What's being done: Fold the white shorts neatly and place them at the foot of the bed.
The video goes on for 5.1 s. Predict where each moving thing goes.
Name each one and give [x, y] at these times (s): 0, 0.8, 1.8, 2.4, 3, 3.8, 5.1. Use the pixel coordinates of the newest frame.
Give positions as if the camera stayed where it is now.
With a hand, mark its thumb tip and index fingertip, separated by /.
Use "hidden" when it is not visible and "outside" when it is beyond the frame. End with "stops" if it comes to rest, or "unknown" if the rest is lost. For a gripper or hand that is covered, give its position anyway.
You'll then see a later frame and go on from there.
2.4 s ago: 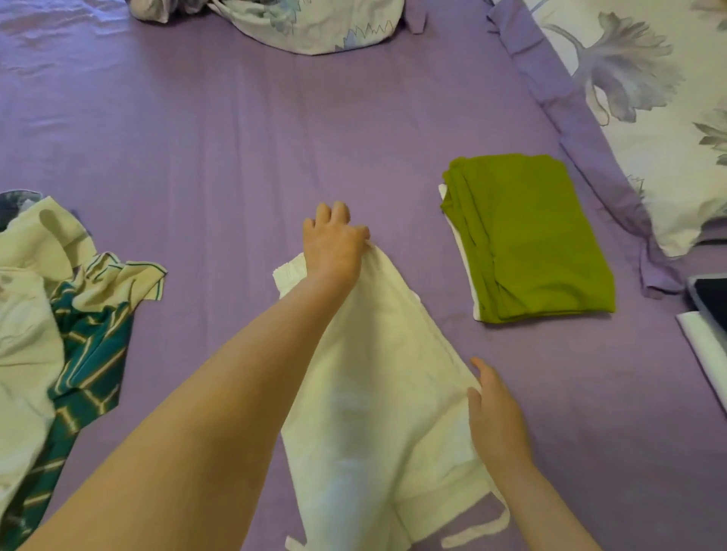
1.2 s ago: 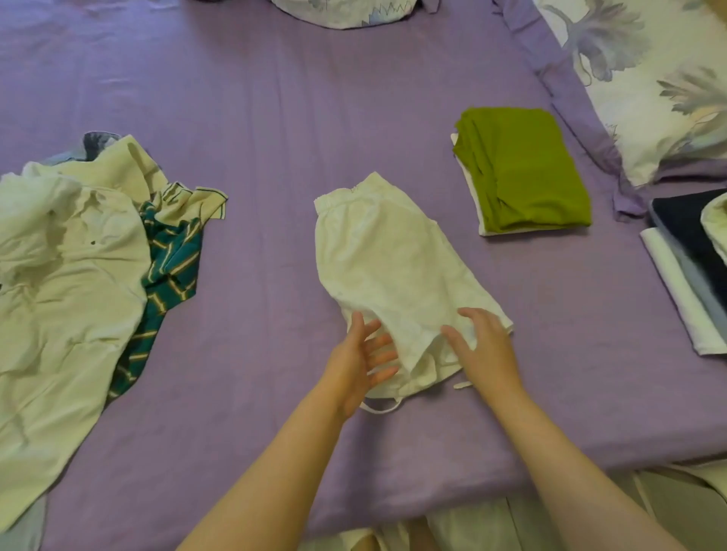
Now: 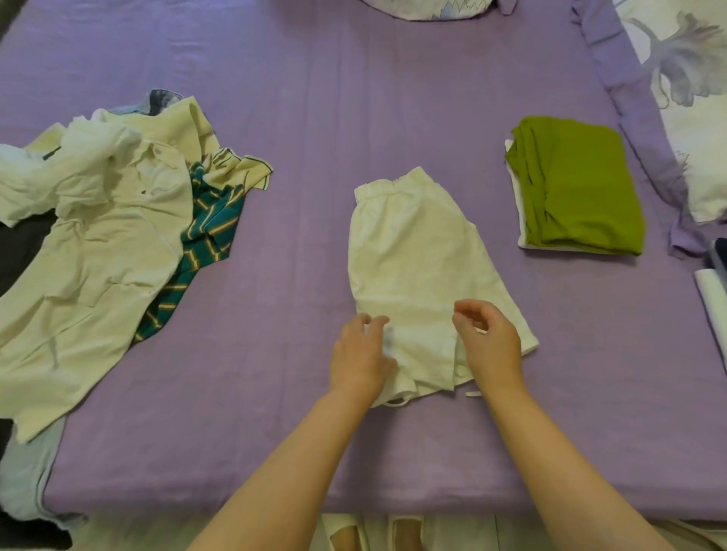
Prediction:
white shorts: [426, 284] [423, 293] [409, 289] [407, 298] [407, 297] [410, 282] [411, 331]
left hand: [385, 349]/[381, 313] [320, 353]/[333, 351] [321, 369]/[304, 351] [317, 353]/[301, 324] [393, 241]/[387, 217] [390, 188]/[384, 191] [372, 352]/[393, 324]
right hand: [457, 312]/[454, 303] [386, 377]/[384, 357] [475, 343]/[481, 311] [471, 350]/[479, 323] [404, 235]/[410, 213] [434, 196]/[453, 184] [463, 343]/[458, 315]

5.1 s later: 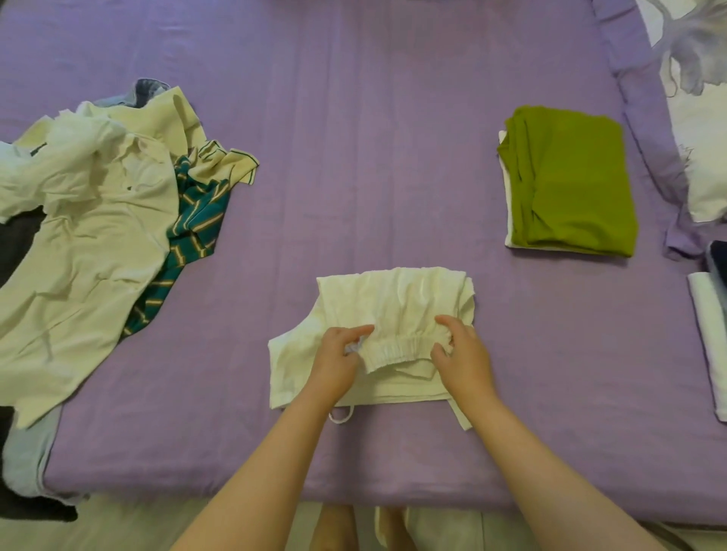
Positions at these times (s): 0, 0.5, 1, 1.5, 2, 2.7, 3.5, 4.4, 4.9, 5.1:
white shorts: [386, 333] [383, 337] [373, 329] [382, 324] [384, 326] outside outside outside hidden hidden
left hand: [347, 353]/[369, 326] [348, 362]/[361, 340] [409, 322]/[407, 292] [376, 319]/[365, 293] [350, 319]/[336, 321] [696, 228]/[662, 241] outside [701, 346]/[641, 327] outside outside
right hand: [438, 346]/[434, 317] [433, 347]/[440, 320] [426, 307]/[441, 289] [435, 324]/[463, 295] [448, 318]/[465, 317] outside outside [725, 319]/[689, 295] outside/[242, 499] outside

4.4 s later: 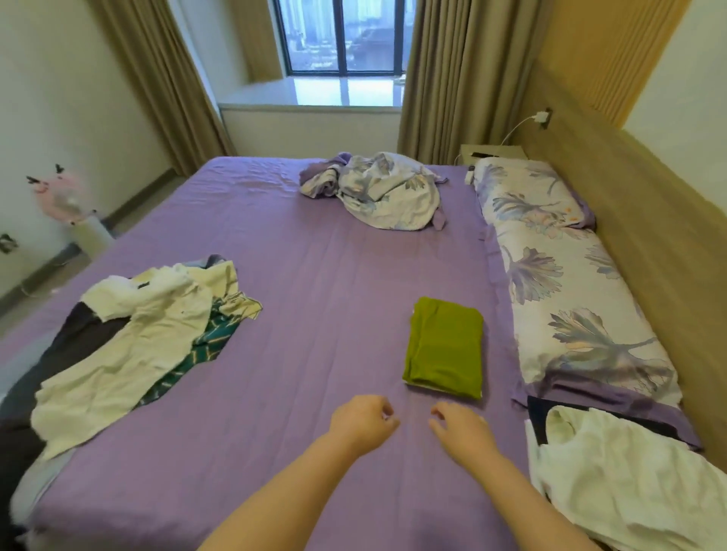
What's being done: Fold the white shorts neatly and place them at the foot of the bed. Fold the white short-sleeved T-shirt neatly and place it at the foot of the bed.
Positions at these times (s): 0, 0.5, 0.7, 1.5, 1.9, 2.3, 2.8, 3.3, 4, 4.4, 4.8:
white short-sleeved T-shirt: [136, 291] [136, 291] [136, 291] [136, 291] [136, 291] [140, 284] [128, 275] [68, 233] [35, 261] outside outside
left hand: [396, 414]/[390, 410] [97, 516]/[103, 513] outside/[9, 546] [41, 385]/[45, 396] [97, 308]/[103, 316] [138, 292]/[146, 288] [132, 266]/[137, 270] [43, 178]/[35, 186] outside outside outside
right hand: [431, 412]/[429, 403] [171, 470]/[182, 459] [85, 489]/[102, 483] [97, 351]/[106, 358] [139, 302]/[145, 312] [155, 290]/[160, 283] [146, 261]/[146, 266] [77, 193]/[86, 193] [27, 151]/[16, 141] [8, 126]/[60, 162] outside

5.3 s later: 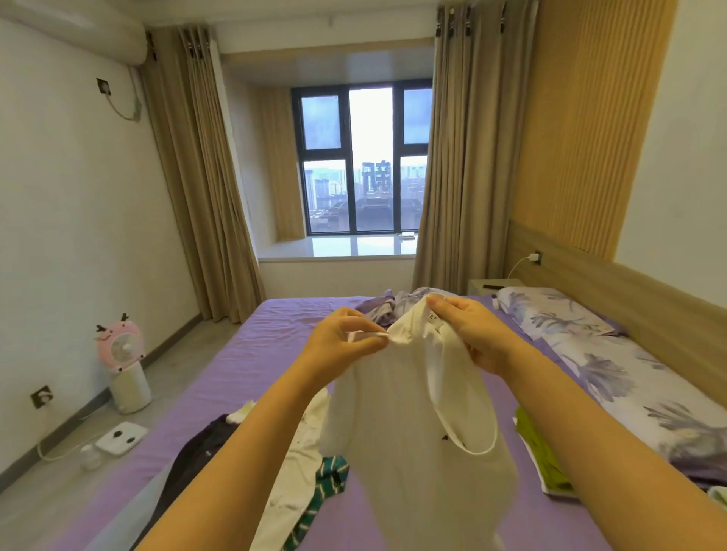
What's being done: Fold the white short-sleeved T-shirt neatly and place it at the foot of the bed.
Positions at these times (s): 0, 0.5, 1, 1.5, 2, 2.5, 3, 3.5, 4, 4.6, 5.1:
white short-sleeved T-shirt: [418, 443] [489, 390] [503, 374] [458, 359] [498, 377] [497, 371] [444, 379] [434, 400] [451, 469] [461, 514] [448, 485]
left hand: [387, 338]/[388, 331] [449, 287]/[456, 288] [486, 281]/[492, 278] [413, 239]/[424, 240] [493, 286]/[492, 293] [477, 283]/[474, 281] [410, 299]/[405, 286] [344, 310]/[335, 325] [368, 351]/[360, 365] [394, 441]/[395, 447] [395, 420]/[399, 420]
right hand: [427, 295]/[414, 304] [514, 290]/[512, 297] [503, 276]/[498, 277] [510, 312]/[506, 317] [480, 262]/[472, 286] [493, 297]/[493, 293] [503, 276]/[495, 281] [519, 300]/[513, 305] [537, 347]/[535, 355] [499, 444]/[512, 447] [485, 426]/[486, 434]

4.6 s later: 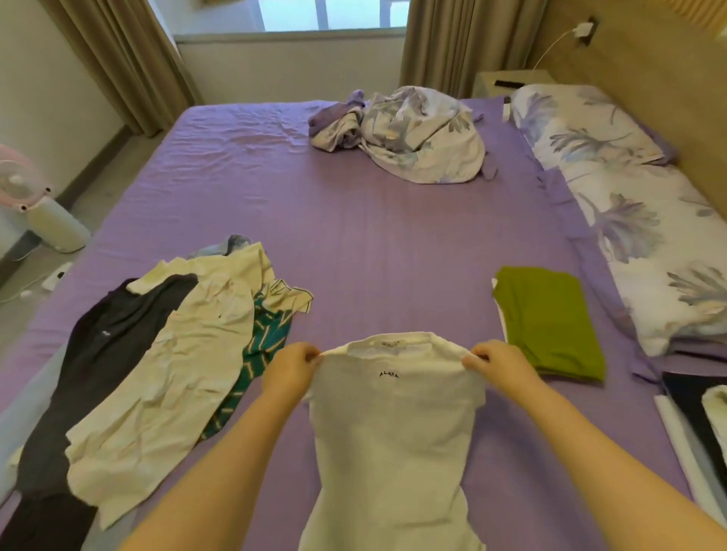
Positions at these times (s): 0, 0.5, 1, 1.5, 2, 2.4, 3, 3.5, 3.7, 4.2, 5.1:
white short-sleeved T-shirt: [394, 449] [393, 381] [390, 339] [388, 344] [388, 340] [387, 341] [385, 348] [381, 340] stops
left hand: [316, 353]/[320, 357] [334, 302]/[339, 304] [341, 275]/[337, 271] [422, 323]/[427, 316] [457, 345]/[454, 318] [457, 342]/[457, 309] [337, 340]/[343, 321] [336, 302]/[333, 300] [330, 314]/[325, 315] [316, 304]/[305, 303] [290, 300]/[294, 304]
right hand: [466, 359]/[484, 370] [454, 309]/[454, 319] [447, 278]/[446, 273] [455, 314]/[457, 320] [474, 309]/[481, 311] [471, 318]/[480, 303] [401, 330]/[398, 316] [338, 316]/[335, 298] [338, 319]/[341, 300] [336, 291]/[332, 281] [314, 332]/[323, 309]

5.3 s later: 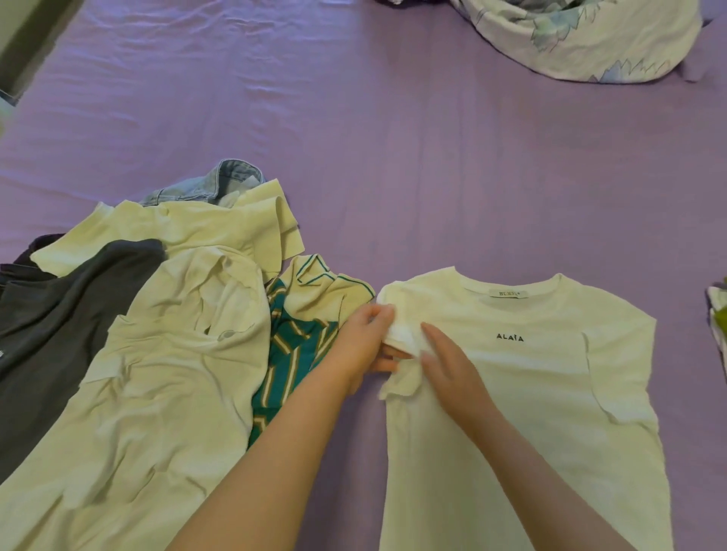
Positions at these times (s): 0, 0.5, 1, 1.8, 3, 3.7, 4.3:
white short-sleeved T-shirt: [523, 415] [523, 434] [524, 504] [522, 500] [531, 419] [520, 375] [524, 372]
left hand: [392, 307]/[397, 316] [420, 381]/[431, 344] [422, 467]/[415, 417] outside [422, 357]/[425, 357] [406, 283]/[400, 262] [434, 330]/[394, 304]
right hand: [420, 348]/[423, 322] [450, 396]/[457, 353] [501, 527]/[494, 475] outside [643, 386]/[636, 397] [614, 310]/[627, 292] [507, 364]/[499, 339]

